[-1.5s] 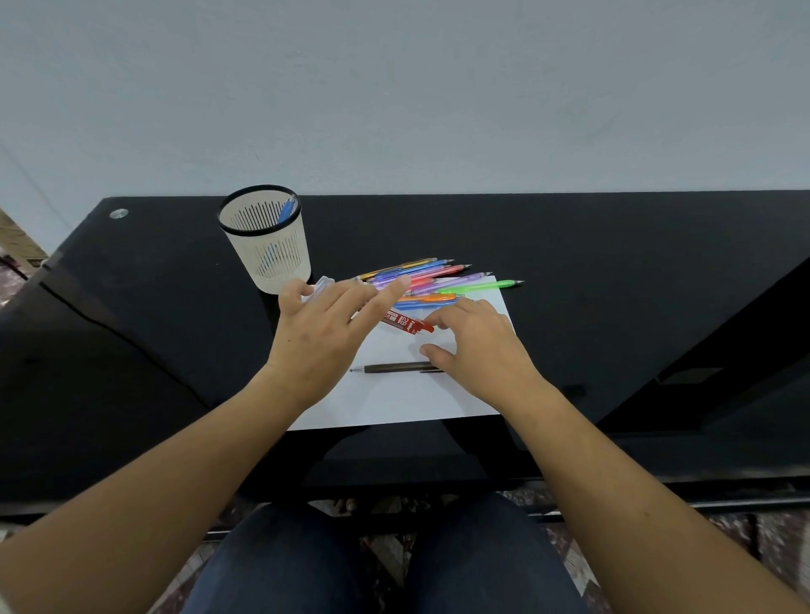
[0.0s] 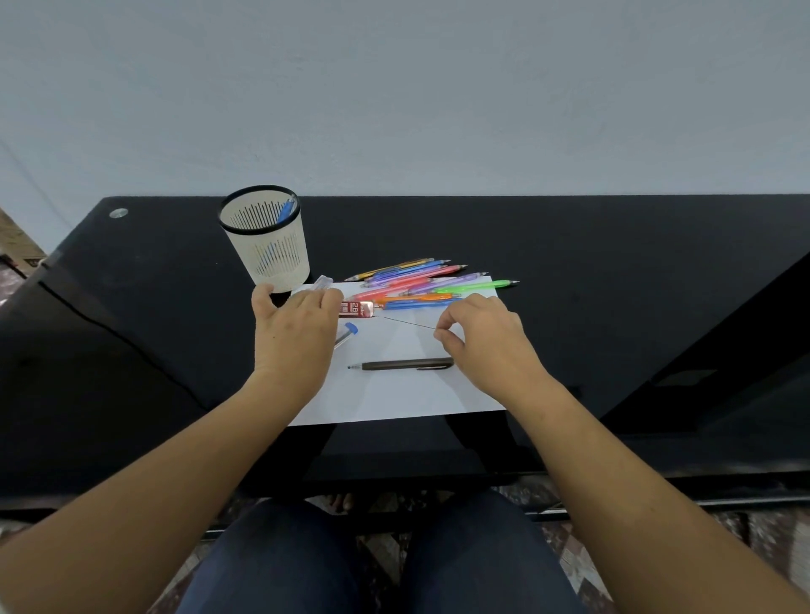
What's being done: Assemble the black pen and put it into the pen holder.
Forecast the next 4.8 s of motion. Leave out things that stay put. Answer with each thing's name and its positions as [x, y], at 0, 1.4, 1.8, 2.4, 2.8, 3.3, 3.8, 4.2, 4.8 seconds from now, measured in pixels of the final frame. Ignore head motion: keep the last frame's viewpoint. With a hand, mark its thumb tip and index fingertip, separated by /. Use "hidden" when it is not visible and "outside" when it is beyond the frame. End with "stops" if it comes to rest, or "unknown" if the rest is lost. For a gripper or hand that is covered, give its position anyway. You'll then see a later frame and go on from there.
black mechanical pencil: [402, 365] [402, 365] [402, 365] [402, 365] [402, 365] [402, 365] [402, 365] [426, 365] [399, 351]
red lead refill case: [354, 309] [400, 327] [400, 329] [401, 341] [371, 333] [381, 339] hidden hidden hidden
thin pencil lead: [408, 322] hidden hidden [405, 318] [413, 318] [409, 324] [416, 333] [432, 337] [446, 334]
left hand: [320, 328]/[333, 292] [372, 337]/[388, 304] [375, 338]/[390, 300] [382, 343]/[389, 311] [349, 341]/[355, 316] [377, 327]/[384, 302] [390, 340]/[391, 335] [421, 342]/[410, 308] [386, 341]/[393, 333]
right hand: [437, 323]/[438, 322] [452, 297]/[455, 296] [432, 308]/[436, 301] [426, 315]/[430, 312] [441, 312]/[441, 308] [438, 316]/[432, 309] [436, 335]/[437, 328] [459, 330]/[450, 323] [474, 330]/[467, 321]

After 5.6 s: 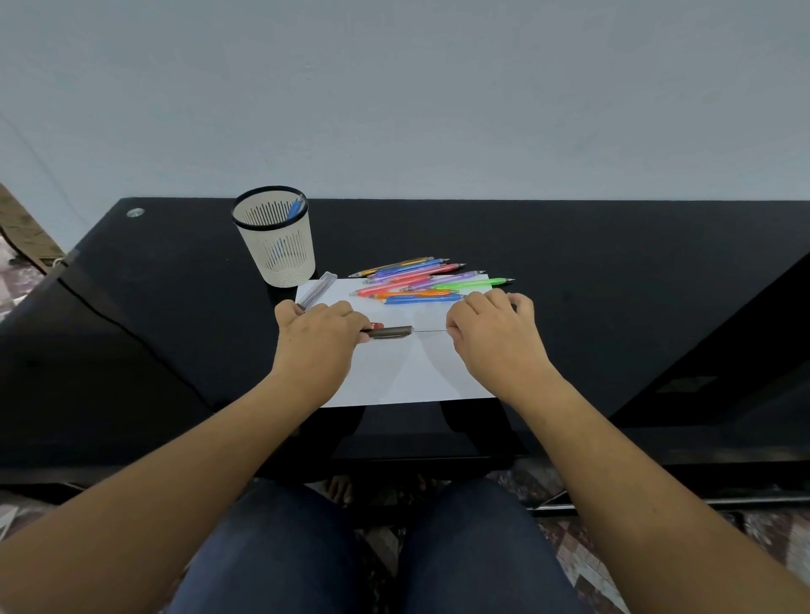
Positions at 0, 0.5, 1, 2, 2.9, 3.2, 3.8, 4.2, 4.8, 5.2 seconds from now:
black mechanical pencil: [377, 333] [378, 333] [378, 334] [376, 335] [375, 331] [367, 317] [383, 333] [390, 337] stops
small pencil eraser plug: hidden hidden hidden hidden hidden [482, 349] hidden hidden [434, 339] [430, 344]
left hand: [364, 320]/[369, 315] [367, 322]/[371, 315] [366, 323]/[369, 315] [366, 324]/[368, 315] [365, 325]/[360, 319] [357, 317]/[355, 320] [371, 329]/[372, 316] [376, 331]/[381, 320] [382, 333]/[389, 319] [368, 335]/[386, 319]
right hand: [455, 323]/[452, 313] [453, 323]/[450, 314] [457, 324]/[453, 310] [446, 327]/[442, 315] [470, 366]/[462, 327] [478, 368]/[468, 333] [478, 368]/[471, 352] [471, 338]/[471, 332] [438, 329]/[432, 318] [437, 333]/[426, 323]

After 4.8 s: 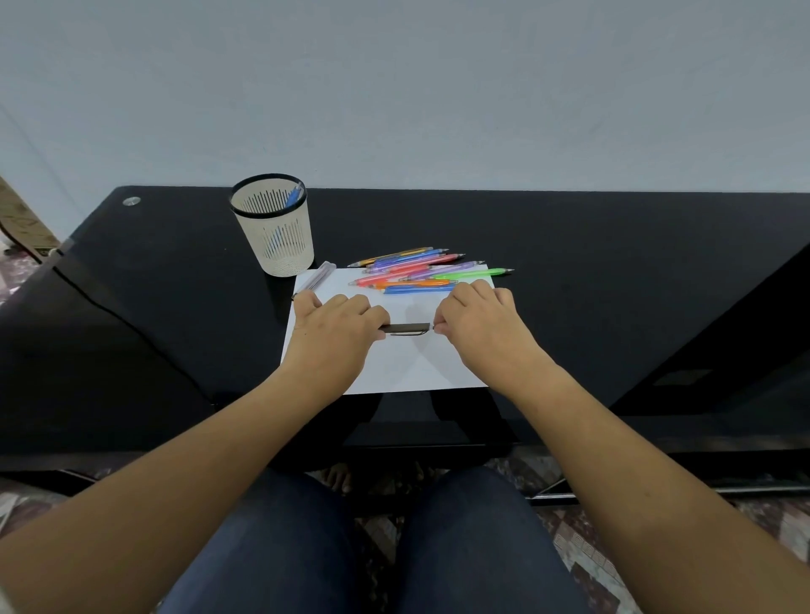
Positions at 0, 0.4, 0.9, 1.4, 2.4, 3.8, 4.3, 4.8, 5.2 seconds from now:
black mechanical pencil: [392, 329] [390, 331] [389, 332] [398, 336] [422, 337] [389, 327] [386, 328] [389, 329] [395, 324]
small pencil eraser plug: [433, 328] [429, 333] [427, 334] [438, 335] [459, 337] hidden hidden hidden hidden
left hand: [381, 322]/[388, 308] [367, 324]/[385, 308] [362, 324]/[384, 306] [383, 324]/[390, 318] [410, 335]/[416, 321] [371, 320]/[378, 310] [369, 319]/[378, 307] [374, 320]/[384, 310] [377, 320]/[383, 307]
right hand: [438, 318]/[432, 308] [436, 322]/[425, 313] [435, 323]/[426, 309] [434, 332]/[432, 308] [482, 335]/[469, 328] [428, 321]/[424, 310] [423, 324]/[420, 315] [430, 327]/[422, 316] [420, 322]/[414, 300]

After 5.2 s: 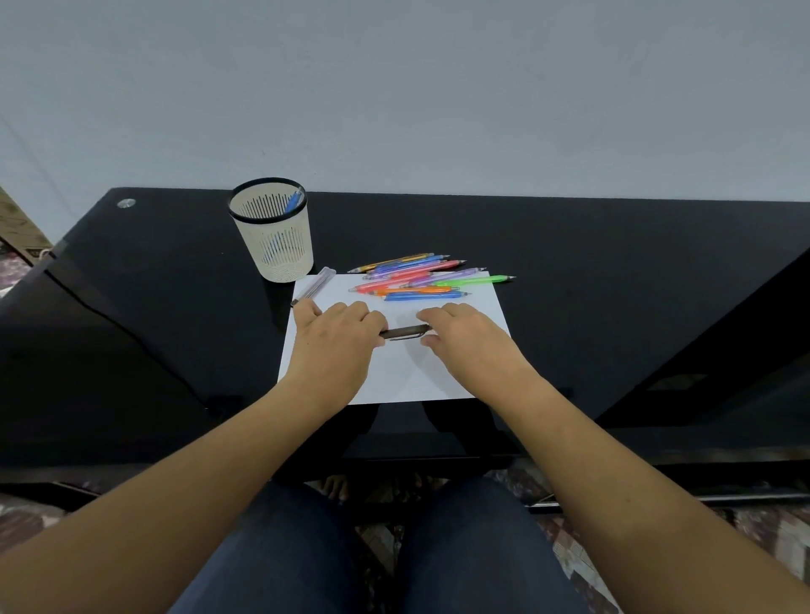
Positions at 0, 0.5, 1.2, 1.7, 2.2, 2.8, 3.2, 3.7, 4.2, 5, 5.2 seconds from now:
black mechanical pencil: [396, 333] [412, 314] [438, 294] [434, 289] [435, 285] [438, 289] [439, 288] [440, 292] [442, 289] [433, 211] [409, 229]
left hand: [378, 329]/[385, 315] [369, 331]/[361, 303] [366, 333]/[368, 310] [362, 335]/[366, 311] [360, 335]/[365, 313] [360, 335]/[365, 312] [359, 335]/[365, 313] [359, 334]/[365, 311] [359, 336]/[365, 312] [351, 330]/[347, 299] [308, 305]/[301, 275]
right hand: [422, 331]/[416, 308] [440, 311]/[433, 295] [438, 247]/[452, 226] [426, 232]/[446, 216] [429, 226]/[447, 211] [431, 228]/[447, 214] [432, 227]/[449, 213] [435, 226]/[449, 217] [438, 224]/[452, 212] [451, 218]/[457, 202] [432, 237]/[432, 228]

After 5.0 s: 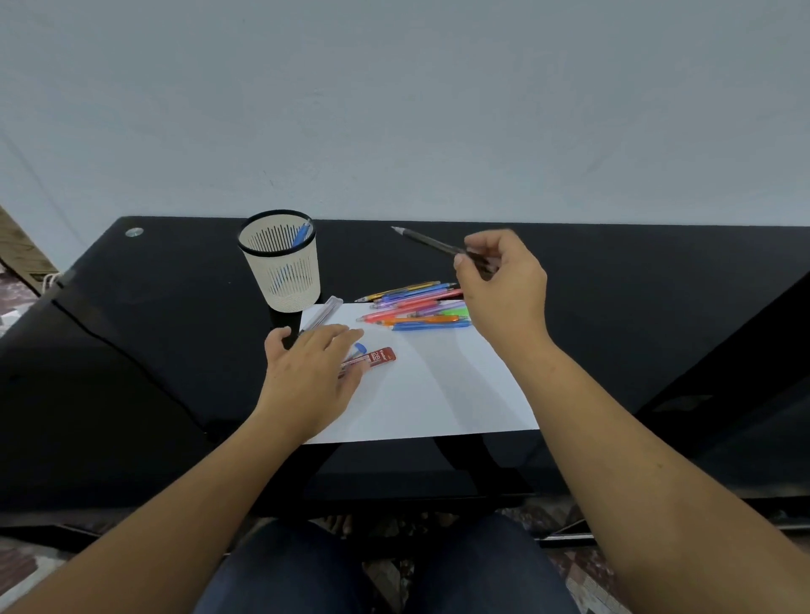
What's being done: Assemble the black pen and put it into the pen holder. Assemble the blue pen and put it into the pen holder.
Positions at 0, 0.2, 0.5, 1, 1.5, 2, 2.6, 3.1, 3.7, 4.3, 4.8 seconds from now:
black mechanical pencil: [443, 246] [419, 262] [384, 244] [337, 221] [305, 234] stops
blue mechanical pencil: [432, 325] [432, 325] [432, 325] [432, 325] [432, 325] [432, 325] [432, 325] [443, 330] [444, 365] [437, 357] [412, 368]
left hand: [360, 363]/[356, 331] [317, 338]/[310, 308] [264, 312]/[250, 281] [237, 266]/[232, 232] [227, 254]/[242, 241] [255, 256]/[255, 241] [380, 346]/[380, 317] [385, 351]/[386, 327] [399, 362]/[401, 339] [373, 373]/[368, 346] [390, 373]/[388, 353]
right hand: [462, 254]/[467, 238] [442, 271]/[442, 263] [405, 254]/[411, 243] [353, 209]/[365, 192] [326, 209]/[322, 191] [364, 240]/[357, 228] [458, 324]/[456, 307] [466, 331]/[461, 328] [459, 368]/[455, 355] [444, 358]/[424, 329] [426, 366]/[405, 342]

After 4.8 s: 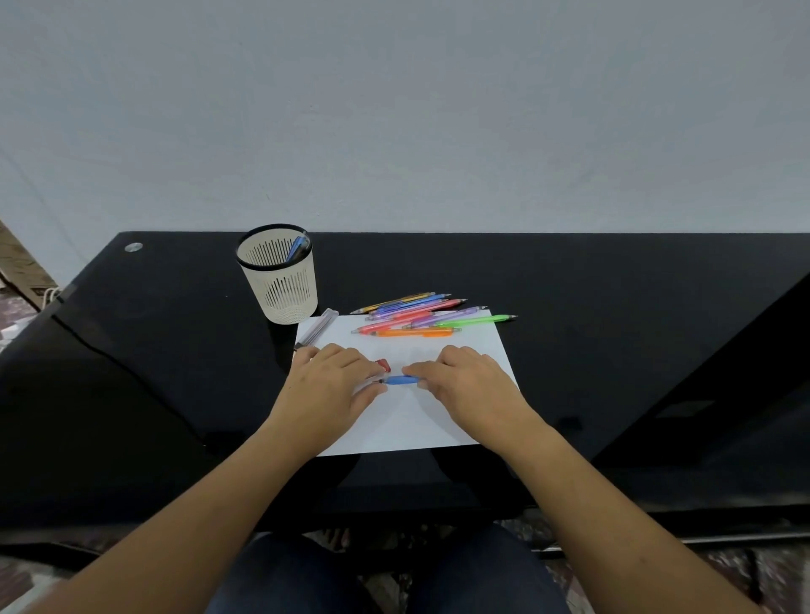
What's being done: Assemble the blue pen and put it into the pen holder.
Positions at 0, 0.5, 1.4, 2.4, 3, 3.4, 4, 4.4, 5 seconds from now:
blue mechanical pencil: [405, 380] [409, 377] [402, 374] [406, 389] [406, 398] stops
left hand: [384, 384]/[382, 364] [371, 386]/[370, 369] [374, 369]/[377, 352] [386, 381]/[386, 367] [389, 388]/[388, 363] [349, 367]/[351, 348] [331, 359]/[331, 346] [378, 364]/[365, 344] [399, 372]/[396, 346]
right hand: [420, 377]/[399, 353] [436, 374]/[430, 363] [440, 368]/[436, 359] [456, 374]/[455, 368] [453, 378]/[451, 368] [461, 366]/[449, 355] [446, 374]/[436, 365] [449, 375]/[436, 367] [428, 376]/[426, 343]

